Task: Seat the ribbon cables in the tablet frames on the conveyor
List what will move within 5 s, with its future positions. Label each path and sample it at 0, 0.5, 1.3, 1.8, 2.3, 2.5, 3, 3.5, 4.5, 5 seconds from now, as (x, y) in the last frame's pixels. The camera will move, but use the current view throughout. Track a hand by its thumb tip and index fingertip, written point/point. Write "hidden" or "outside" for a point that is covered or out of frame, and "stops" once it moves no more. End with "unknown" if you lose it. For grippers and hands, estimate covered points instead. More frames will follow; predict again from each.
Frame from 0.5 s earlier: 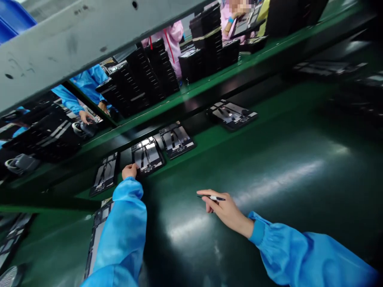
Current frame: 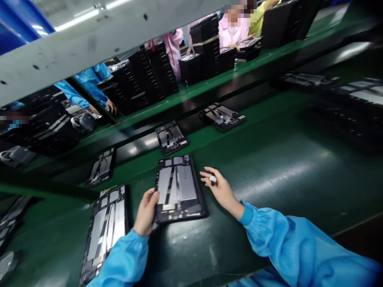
open tablet frame with ribbon cables: (163, 165) (192, 188) (190, 185) stops
black tweezers with white label: (212, 180) (232, 196) (203, 220) (200, 223) (201, 224) (201, 224) (201, 223) (201, 226) (216, 221) (221, 217)
right hand: (204, 179)/(203, 170) (224, 210)/(218, 186) (194, 218)/(185, 213) (202, 220)/(184, 214) (205, 221)/(183, 215) (206, 221)/(184, 215) (204, 219)/(185, 214) (206, 220)/(184, 217) (204, 222)/(196, 215) (209, 216)/(208, 219)

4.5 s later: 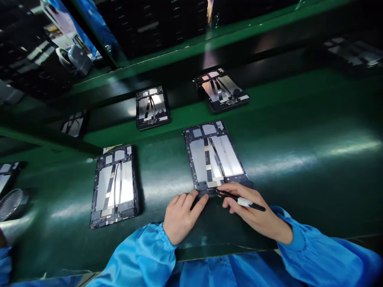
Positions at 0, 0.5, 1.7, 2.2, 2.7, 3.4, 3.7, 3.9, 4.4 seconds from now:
black tweezers with white label: (242, 201) (247, 197) (234, 204) (250, 210) (248, 214) (218, 169) stops
left hand: (197, 204)/(206, 194) (196, 204)/(205, 195) (194, 204)/(203, 197) (223, 243)/(233, 236) (221, 239)/(235, 237) (198, 204)/(202, 199) stops
right hand: (227, 199)/(217, 190) (232, 193)/(228, 195) (220, 202)/(213, 200) (234, 214)/(238, 216) (234, 218)/(240, 223) (203, 180)/(210, 178) stops

